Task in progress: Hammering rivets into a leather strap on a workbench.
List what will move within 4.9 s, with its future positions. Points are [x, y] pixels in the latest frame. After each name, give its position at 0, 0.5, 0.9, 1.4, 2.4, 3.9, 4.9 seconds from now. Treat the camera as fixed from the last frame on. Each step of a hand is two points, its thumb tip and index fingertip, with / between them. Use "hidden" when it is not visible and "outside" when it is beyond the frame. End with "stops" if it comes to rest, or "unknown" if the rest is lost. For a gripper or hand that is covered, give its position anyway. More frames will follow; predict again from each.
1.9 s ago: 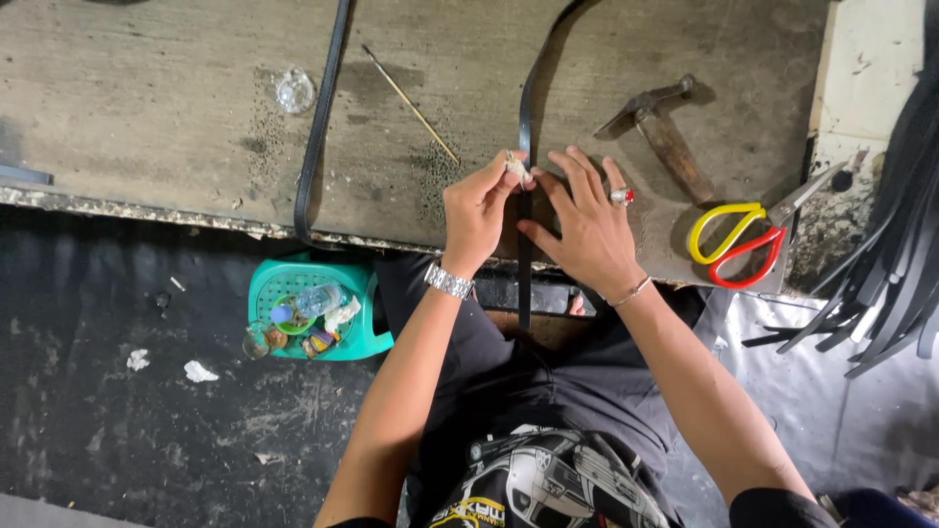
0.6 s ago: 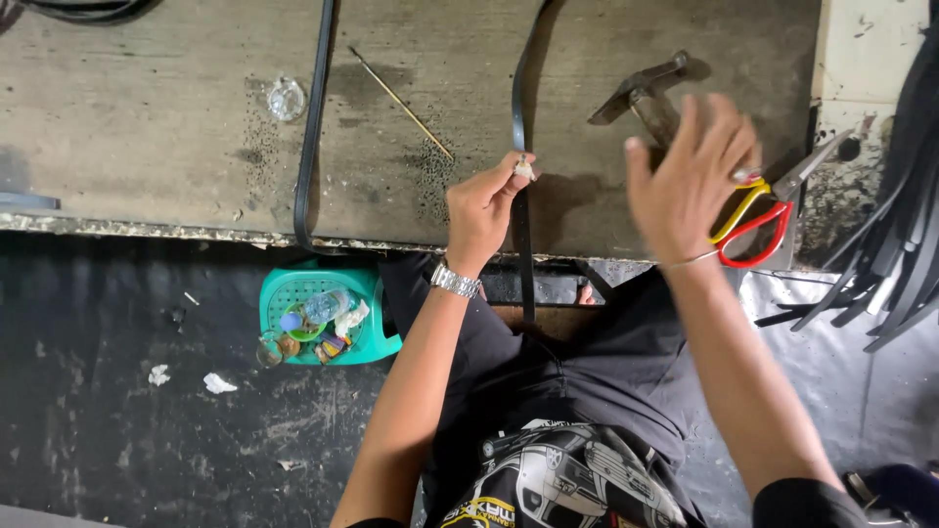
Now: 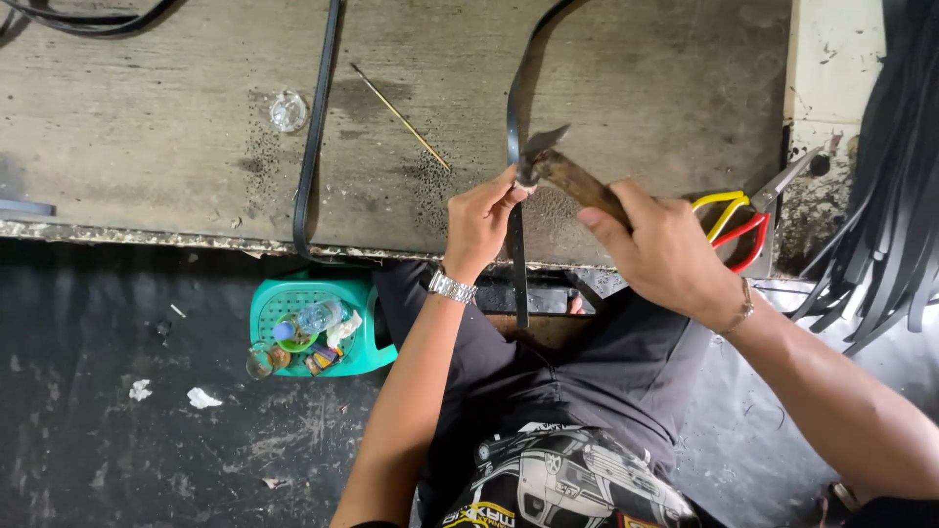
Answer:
wooden-handled hammer: [569, 176] [615, 144] [687, 118] [687, 118] [687, 118] [634, 182] [656, 111]
metal punch with white wrapping: [524, 183] [518, 182] [513, 178] [486, 167] [508, 177] [522, 190] [479, 167]
left hand: [520, 189]/[522, 168] [519, 189]/[522, 170] [520, 183]/[522, 169] [479, 169]/[489, 154] [504, 179]/[508, 160] [528, 194]/[528, 173] [475, 170]/[486, 155]
right hand: [590, 209]/[619, 213] [619, 186]/[650, 199] [609, 167]/[624, 119] [511, 238]/[518, 181] [511, 238]/[525, 186] [606, 214]/[629, 208] [513, 227]/[518, 183]

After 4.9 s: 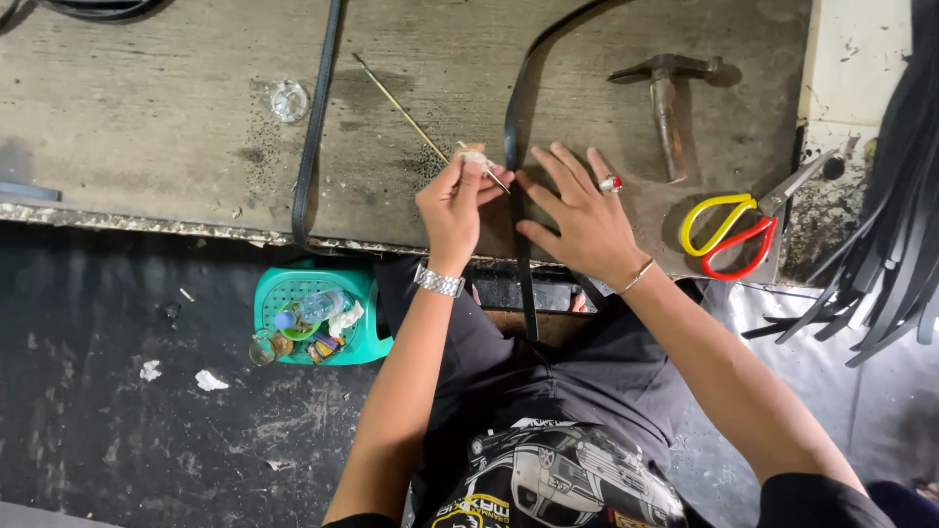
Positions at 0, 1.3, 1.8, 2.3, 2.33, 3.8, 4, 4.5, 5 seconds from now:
wooden-handled hammer: [666, 110] [671, 100] [581, 188] [671, 114] [678, 113] [668, 122] [668, 122] [670, 105] [605, 178]
metal punch with white wrapping: [481, 164] [516, 188] [516, 188] [518, 188] [517, 189] [494, 173] [502, 177] [510, 180] [511, 182]
left hand: [477, 167]/[490, 152] [517, 191]/[521, 172] [516, 194]/[517, 173] [516, 194]/[524, 176] [516, 194]/[525, 177] [484, 173]/[490, 155] [502, 180]/[505, 160] [513, 186]/[515, 168] [513, 190]/[512, 170]
right hand: [515, 226]/[521, 181] [658, 134]/[684, 123] [610, 241]/[631, 229] [662, 154]/[698, 150] [670, 145]/[707, 141] [512, 230]/[513, 186] [534, 206]/[538, 170] [664, 137]/[687, 137] [600, 222]/[624, 204]

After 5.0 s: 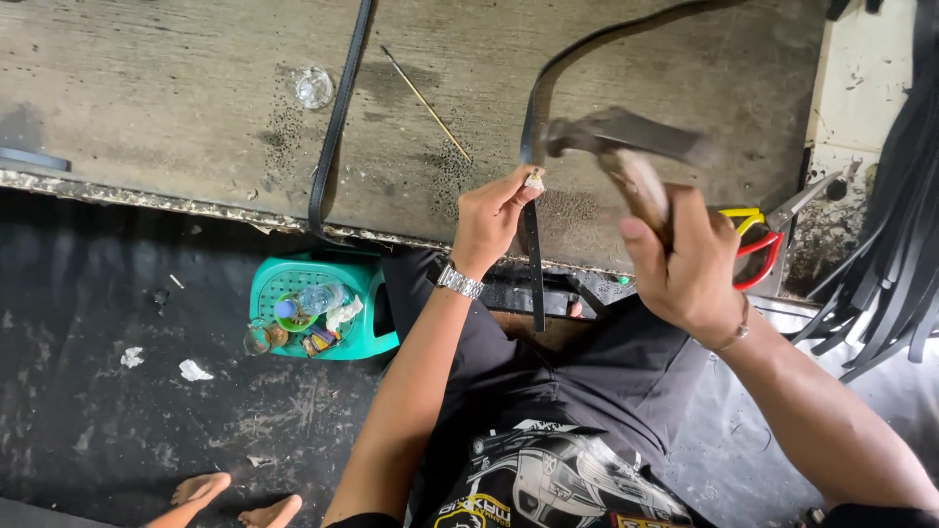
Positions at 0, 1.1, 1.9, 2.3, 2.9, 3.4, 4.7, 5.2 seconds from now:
wooden-handled hammer: [635, 179] [695, 138] [695, 138] [695, 138] [695, 138] [689, 135] [684, 144] [684, 144]
metal punch with white wrapping: [534, 180] [493, 162] [514, 169] [513, 168] [525, 174] [528, 178] [532, 180] [498, 162]
left hand: [536, 189]/[536, 169] [491, 165]/[502, 150] [513, 172]/[516, 152] [508, 172]/[513, 152] [526, 179]/[526, 157] [535, 188]/[535, 166] [535, 190]/[537, 168] [491, 163]/[500, 145]
right hand: [625, 222]/[647, 207] [527, 219]/[531, 173] [523, 228]/[532, 187] [524, 228]/[533, 187] [533, 222]/[542, 188] [681, 154]/[713, 158] [603, 191]/[618, 153] [524, 236]/[530, 184]

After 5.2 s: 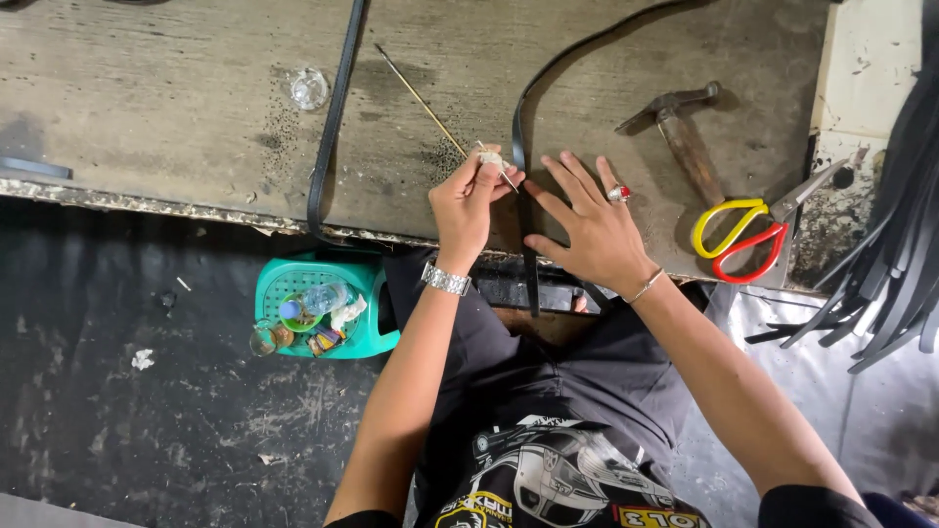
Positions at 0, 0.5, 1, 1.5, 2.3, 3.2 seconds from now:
wooden-handled hammer: [682, 139] [682, 139] [682, 139] [681, 134] [569, 232] [586, 184]
metal punch with white wrapping: [494, 163] [508, 167] [517, 170] [527, 180] [530, 192] [532, 186]
left hand: [487, 164]/[496, 146] [506, 169]/[512, 151] [514, 179]/[514, 158] [535, 187]/[533, 167] [532, 192]/[534, 170] [537, 198]/[537, 175]
right hand: [523, 237]/[527, 184] [521, 238]/[530, 190] [525, 234]/[537, 184] [663, 156]/[694, 154] [582, 249]/[605, 250] [601, 225]/[632, 240]

